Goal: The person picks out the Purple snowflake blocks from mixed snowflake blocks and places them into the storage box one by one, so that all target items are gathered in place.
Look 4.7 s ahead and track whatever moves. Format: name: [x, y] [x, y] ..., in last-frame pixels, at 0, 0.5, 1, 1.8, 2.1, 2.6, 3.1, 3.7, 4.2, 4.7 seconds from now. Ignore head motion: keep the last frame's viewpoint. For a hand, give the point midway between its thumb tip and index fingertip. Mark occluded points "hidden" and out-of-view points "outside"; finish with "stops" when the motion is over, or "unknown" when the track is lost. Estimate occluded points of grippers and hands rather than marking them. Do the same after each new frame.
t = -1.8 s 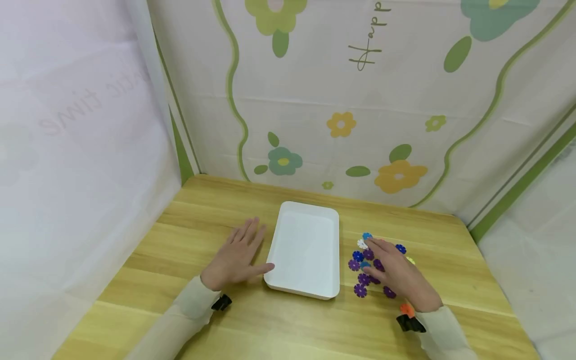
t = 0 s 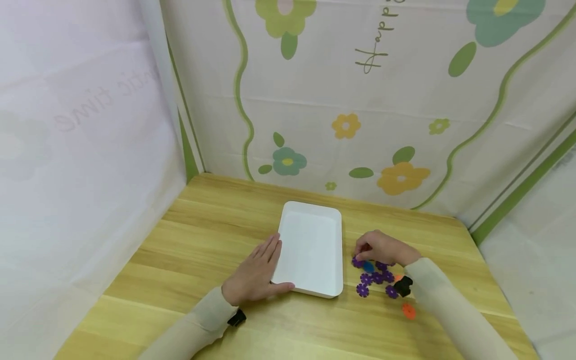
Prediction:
purple snowflake block: [357, 261] [341, 246] [301, 253] [286, 272] stops
purple snowflake block: [363, 290] [363, 290] [363, 290] [363, 290] [363, 290] [363, 290] [363, 290] [362, 291] [352, 262] [312, 251]
right hand: [357, 261] [345, 245] [303, 250] [288, 269] [297, 264] [344, 268] [362, 293] [360, 295] [358, 264] [316, 249]

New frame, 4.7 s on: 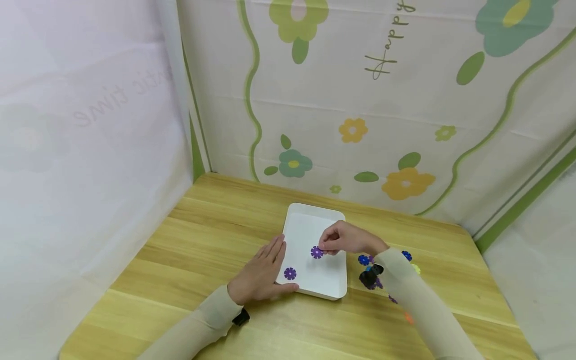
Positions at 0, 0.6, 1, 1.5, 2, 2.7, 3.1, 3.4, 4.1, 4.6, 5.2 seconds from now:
purple snowflake block: [317, 252] [294, 257] stops
purple snowflake block: [370, 283] [370, 283] [370, 283] [370, 283] [370, 283] [370, 283] [371, 286] [369, 277] [332, 248] [301, 241] [297, 243]
right hand: [321, 251] [297, 254] [299, 255] [329, 254] [366, 270] [366, 287] [368, 288] [372, 277] [336, 248] [304, 240] [299, 241]

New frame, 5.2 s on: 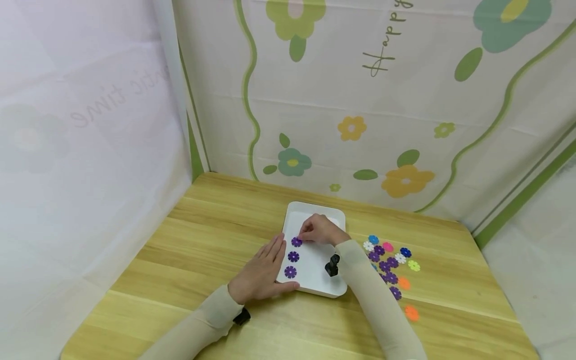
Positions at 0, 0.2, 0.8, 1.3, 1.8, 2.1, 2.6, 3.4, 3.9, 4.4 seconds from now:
purple snowflake block: [381, 278] [381, 278] [381, 278] [381, 278] [382, 278] [383, 278] [366, 254] [315, 226] [300, 230] [300, 231]
right hand: [299, 240] [303, 238] [348, 248] [378, 280] [379, 282] [380, 281] [374, 255] [319, 226] [305, 229] [311, 230]

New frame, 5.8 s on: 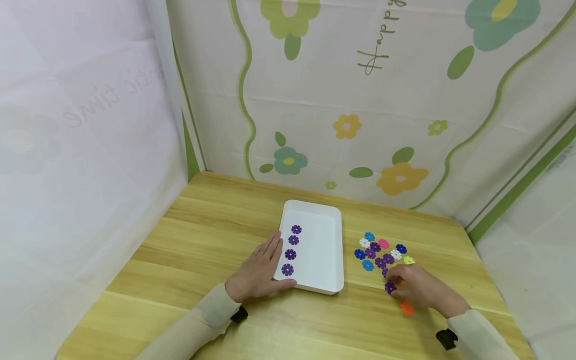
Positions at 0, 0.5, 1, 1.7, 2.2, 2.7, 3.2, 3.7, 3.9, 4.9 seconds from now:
purple snowflake block: [391, 287] [388, 288] [360, 254] [312, 222] [300, 217] stops
right hand: [391, 293] [389, 290] [366, 255] [316, 223] [303, 217] [302, 218] [329, 225] [383, 262] [393, 274] [387, 273]

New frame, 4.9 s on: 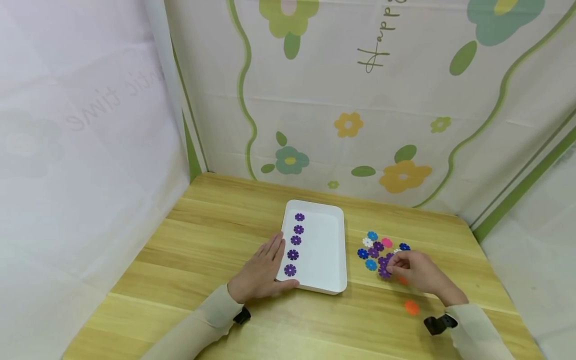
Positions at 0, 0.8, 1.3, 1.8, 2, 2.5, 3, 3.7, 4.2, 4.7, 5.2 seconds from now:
purple snowflake block: [384, 272] [331, 271] [327, 276] stops
purple snowflake block: [383, 262] [383, 262] [383, 262] [383, 262] [383, 262] [383, 262] [383, 262] [377, 261] [350, 254] [327, 258] [326, 260]
right hand: [390, 273] [335, 271] [328, 273] [327, 270] [338, 262] [380, 263] [382, 267] [383, 263] [355, 253] [329, 256] [325, 259]

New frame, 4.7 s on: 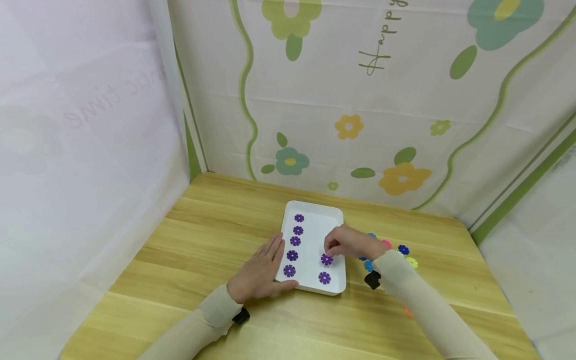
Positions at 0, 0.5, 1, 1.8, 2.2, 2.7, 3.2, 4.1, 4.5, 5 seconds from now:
purple snowflake block: [391, 260] [391, 260] [391, 260] [391, 260] [390, 260] [379, 258] [359, 241] [326, 245] stops
right hand: [328, 257] [324, 260] [346, 249] [390, 262] [386, 266] [384, 260] [364, 240] [325, 243] [325, 243] [357, 240]

